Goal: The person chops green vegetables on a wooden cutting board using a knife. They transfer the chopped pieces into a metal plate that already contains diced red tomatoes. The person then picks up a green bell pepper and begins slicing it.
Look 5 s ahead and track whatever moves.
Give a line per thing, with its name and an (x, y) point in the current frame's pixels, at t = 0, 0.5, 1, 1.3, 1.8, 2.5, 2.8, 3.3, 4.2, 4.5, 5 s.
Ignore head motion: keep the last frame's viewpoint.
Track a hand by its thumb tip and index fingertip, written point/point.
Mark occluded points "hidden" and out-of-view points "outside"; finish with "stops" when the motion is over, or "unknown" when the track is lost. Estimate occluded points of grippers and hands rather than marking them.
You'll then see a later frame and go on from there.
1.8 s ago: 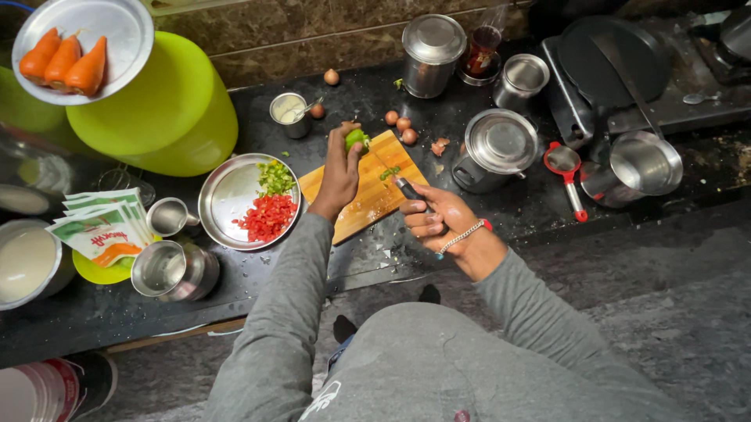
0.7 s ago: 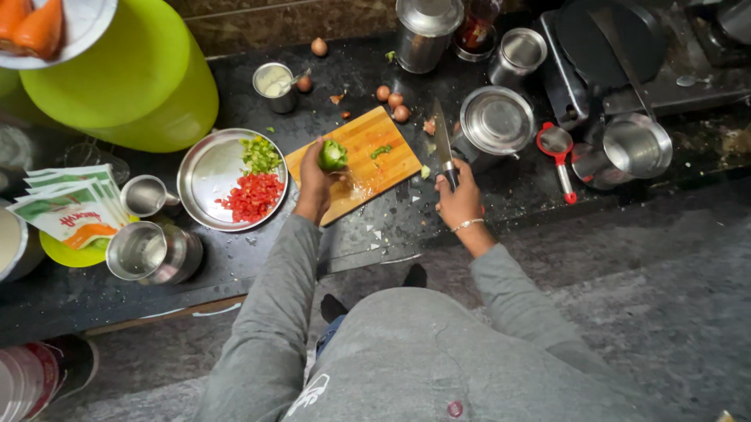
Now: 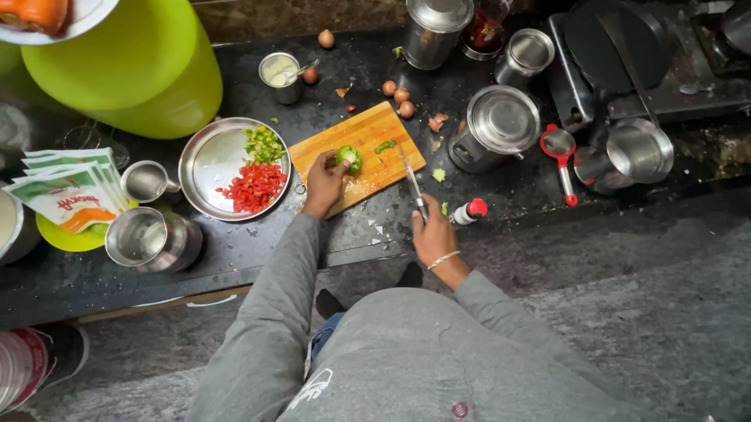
kitchen knife with black handle: (412, 183) (360, 164) (346, 160) (344, 159) (353, 182) (347, 162) (340, 167) (351, 180) (342, 170) (349, 171) (352, 170)
green bell pepper: (347, 158) (338, 161) (335, 157) (334, 155) (321, 156) (323, 161) (321, 161) (321, 160) (326, 158) stops
left hand: (348, 163)/(338, 152) (349, 169)/(335, 146) (340, 170)/(331, 150) (338, 170)/(332, 151) (326, 160)/(320, 151) (329, 163)/(316, 152) (330, 162)/(321, 153) (331, 159)/(325, 153) (321, 155)/(312, 151) (319, 152)/(316, 150) (316, 147)/(317, 154)
right hand: (415, 212)/(424, 195) (369, 195)/(376, 181) (356, 190)/(362, 176) (349, 184)/(358, 176) (365, 209)/(374, 199) (359, 200)/(358, 170) (349, 195)/(345, 164) (369, 220)/(366, 190) (358, 205)/(355, 176) (361, 205)/(361, 176) (366, 203)/(364, 175)

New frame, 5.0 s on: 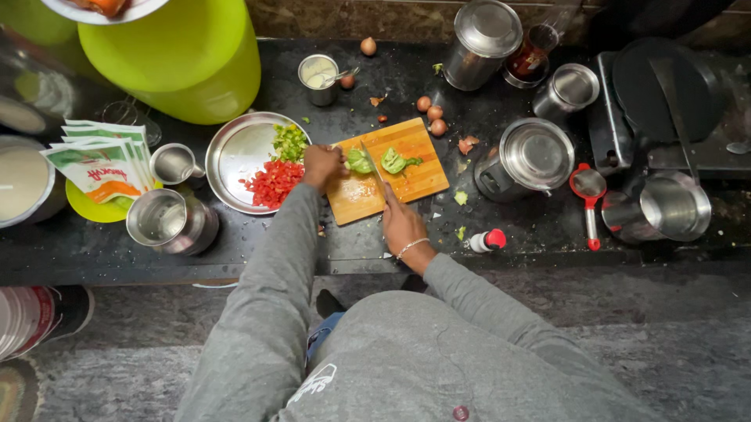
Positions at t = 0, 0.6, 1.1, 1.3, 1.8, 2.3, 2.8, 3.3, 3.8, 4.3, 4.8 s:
kitchen knife with black handle: (377, 173) (364, 182) (367, 179) (367, 180) (368, 181) (366, 181) (382, 193) (379, 180) (367, 186) (362, 181) (361, 179)
green bell pepper: (358, 162) (344, 172) (366, 152) stops
pale bell pepper core: hidden (327, 172) (347, 179) (352, 176) stops
left hand: (342, 145)/(342, 153) (330, 175)/(323, 166) (353, 183)/(346, 176) (359, 180)/(348, 173) (357, 176)/(352, 173) (357, 176)/(354, 173) (354, 182)/(347, 170) stops
right hand: (386, 209)/(387, 180) (377, 218)/(374, 187) (381, 217)/(380, 188) (380, 218)/(378, 189) (379, 213)/(376, 186) (377, 215)/(374, 185) (395, 229)/(391, 201) (392, 218)/(389, 190) (380, 221)/(376, 192) (377, 217)/(372, 188) (376, 216)/(371, 187)

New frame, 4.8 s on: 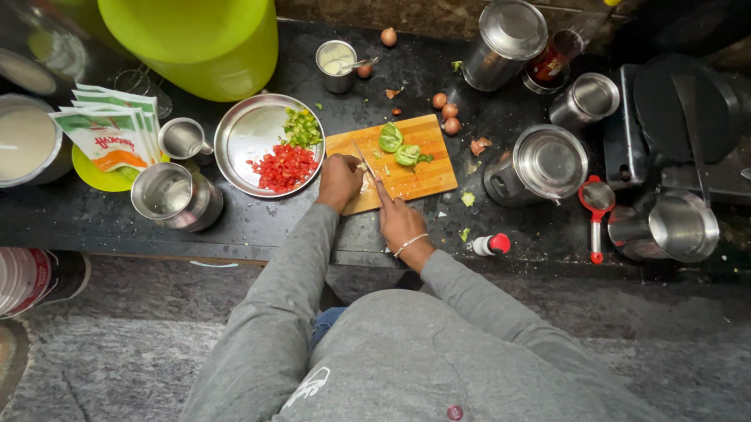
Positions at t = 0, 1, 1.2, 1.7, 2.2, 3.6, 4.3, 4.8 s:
kitchen knife with black handle: (370, 170) (363, 172) (372, 175) (365, 180) (386, 176) (423, 185) (452, 174) (450, 176)
green bell pepper: (391, 138) (391, 138) (391, 138) (391, 138) (391, 138) (413, 122) (418, 120) (411, 120)
left hand: (360, 169)/(357, 162) (355, 167)/(350, 164) (352, 170)/(351, 164) (352, 169)/(352, 164) (370, 175)/(364, 162) (385, 138)/(382, 137) (387, 109)/(398, 118) (411, 156)/(406, 135)
right hand: (382, 208)/(379, 179) (375, 210)/(372, 181) (385, 214)/(384, 187) (376, 216)/(373, 186) (396, 215)/(394, 188) (431, 220)/(430, 192) (455, 209)/(464, 192) (453, 210)/(462, 194)

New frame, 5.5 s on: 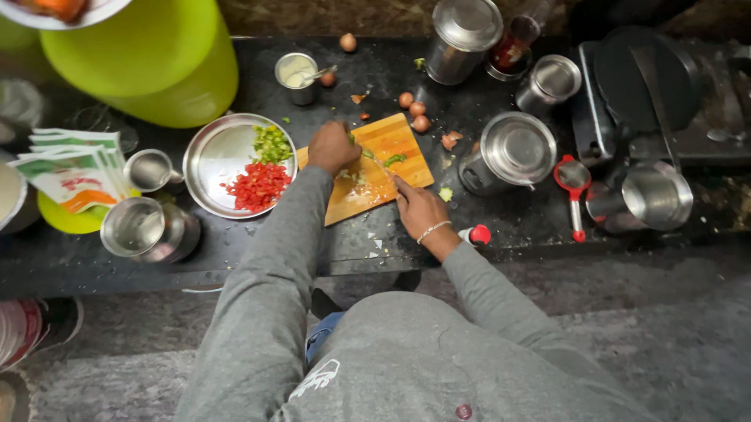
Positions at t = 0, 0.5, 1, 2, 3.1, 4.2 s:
kitchen knife with black handle: (383, 169) (395, 166) (382, 175) (364, 180) (367, 174) (344, 174)
green bell pepper: (351, 140) hidden hidden (311, 136) (328, 159) (313, 152)
left hand: (355, 147)/(346, 136) (358, 158)/(353, 151) (358, 156)/(352, 150) (330, 134)/(314, 133) (327, 160)/(318, 147) (304, 153)/(302, 157)
right hand: (399, 196)/(395, 175) (404, 198)/(407, 173) (391, 208)/(388, 182) (379, 219)/(378, 193) (381, 210)/(383, 184) (362, 209)/(362, 185)

